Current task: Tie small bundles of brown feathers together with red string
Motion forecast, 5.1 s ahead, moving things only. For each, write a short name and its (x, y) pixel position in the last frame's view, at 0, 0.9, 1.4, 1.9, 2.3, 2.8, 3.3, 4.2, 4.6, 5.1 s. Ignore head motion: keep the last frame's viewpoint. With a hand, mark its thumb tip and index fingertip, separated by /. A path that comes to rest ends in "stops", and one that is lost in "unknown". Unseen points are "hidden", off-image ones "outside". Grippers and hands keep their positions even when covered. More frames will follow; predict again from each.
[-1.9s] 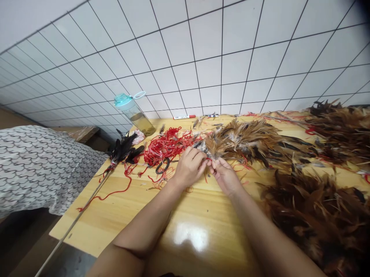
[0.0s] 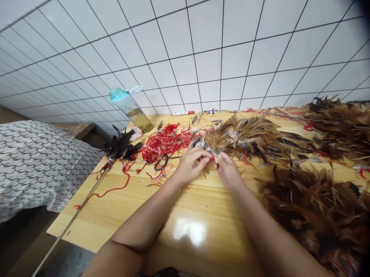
left hand: (209, 159)/(211, 158) (200, 153)/(201, 154) (206, 157)/(206, 160) (209, 159)/(209, 161) (208, 160)/(208, 160) (207, 160)/(208, 160) (205, 157)/(205, 159) (209, 159)/(209, 161) (207, 159)/(207, 159) (208, 160)/(209, 158)

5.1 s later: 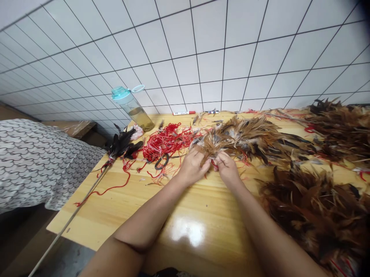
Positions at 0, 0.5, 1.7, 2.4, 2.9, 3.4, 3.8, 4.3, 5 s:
small bundle of brown feathers: (210, 147) (213, 144) (214, 145) (214, 144) (213, 143) (212, 145) (219, 142) (215, 144) (215, 142)
short piece of red string: (213, 162) (210, 158) (213, 159) (211, 157) (209, 157) (207, 158) (210, 159) (211, 158) (209, 153)
left hand: (209, 160)/(210, 158) (205, 156)/(206, 158) (209, 159)/(209, 160) (207, 156)/(207, 157) (209, 156)/(205, 157) (208, 156)/(205, 159) (207, 155)/(206, 156) (210, 153)/(207, 157) (206, 151)/(204, 153)
right hand: (214, 157)/(216, 168) (216, 154)/(214, 160) (216, 155)/(219, 163) (216, 154)/(216, 162) (216, 156)/(215, 163) (215, 158)/(213, 164) (221, 152)/(219, 158) (216, 156)/(213, 160) (219, 155)/(218, 163)

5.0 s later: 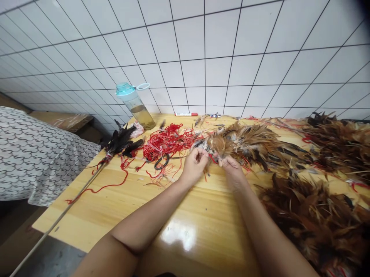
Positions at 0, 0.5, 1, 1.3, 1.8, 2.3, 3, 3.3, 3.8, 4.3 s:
short piece of red string: (212, 156) (218, 162) (217, 164) (214, 162) (215, 166) (216, 164) (213, 162) (214, 164) (212, 162) (210, 157)
left hand: (209, 155)/(207, 156) (216, 158)/(212, 161) (216, 161)/(213, 164) (211, 162)/(210, 161) (212, 162)/(210, 164) (214, 165)/(213, 164) (210, 162)/(209, 162) (211, 163)/(209, 162) (208, 159)/(207, 160) (207, 157)/(207, 160)

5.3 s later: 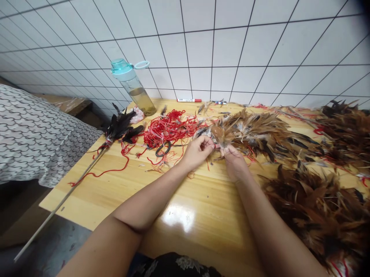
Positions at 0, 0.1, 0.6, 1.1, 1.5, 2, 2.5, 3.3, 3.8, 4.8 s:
short piece of red string: (217, 147) (217, 145) (217, 147) (221, 151) (220, 152) (221, 149) (221, 153) (219, 149) stops
left hand: (214, 146)/(212, 147) (214, 144)/(211, 145) (218, 146)/(214, 147) (221, 149)/(217, 150) (217, 152)/(216, 152) (213, 148)/(214, 149) (217, 153)/(218, 152) (215, 149)/(214, 146) (215, 149)/(216, 150) (218, 148)/(216, 149)

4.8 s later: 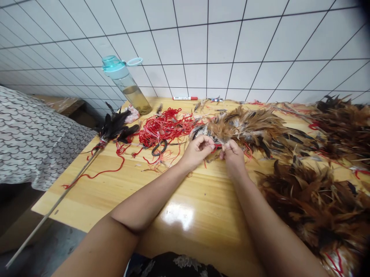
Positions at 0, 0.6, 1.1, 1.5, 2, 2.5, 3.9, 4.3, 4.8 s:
small bundle of brown feathers: (221, 132) (219, 132) (218, 133) (216, 134) (215, 135) (208, 143) (208, 145) (206, 147) (204, 149)
short piece of red string: (218, 146) (215, 147) (203, 139) (207, 143) (212, 149) (216, 154) hidden hidden hidden
left hand: (214, 145)/(213, 146) (214, 143)/(209, 142) (203, 134)/(199, 133) (209, 140)/(205, 138) (209, 147)/(210, 142) (213, 151)/(215, 152) (210, 151)/(210, 153) (216, 154)/(215, 160) (208, 147)/(208, 149)

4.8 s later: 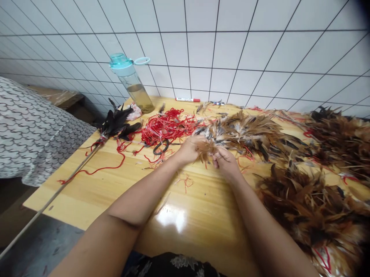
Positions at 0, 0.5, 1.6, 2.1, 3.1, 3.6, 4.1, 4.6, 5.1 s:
small bundle of brown feathers: (206, 150) (215, 155) hidden hidden hidden hidden hidden hidden hidden
short piece of red string: hidden (221, 151) (218, 153) (218, 152) (218, 151) (213, 157) (218, 151) (217, 149) (213, 154)
left hand: (210, 148)/(210, 151) (219, 154)/(220, 157) (214, 150)/(219, 152) (218, 149)/(219, 150) (215, 153)/(216, 155) (213, 157)/(216, 159) (216, 155)/(215, 155) (212, 152)/(215, 152) (215, 149)/(215, 150)
right hand: (213, 151)/(215, 161) (219, 149)/(223, 153) (214, 155)/(215, 156) (214, 156)/(214, 158) (214, 158)/(213, 162) (213, 162)/(207, 163) (213, 160)/(210, 161) (212, 156)/(210, 155) (213, 154)/(211, 157)

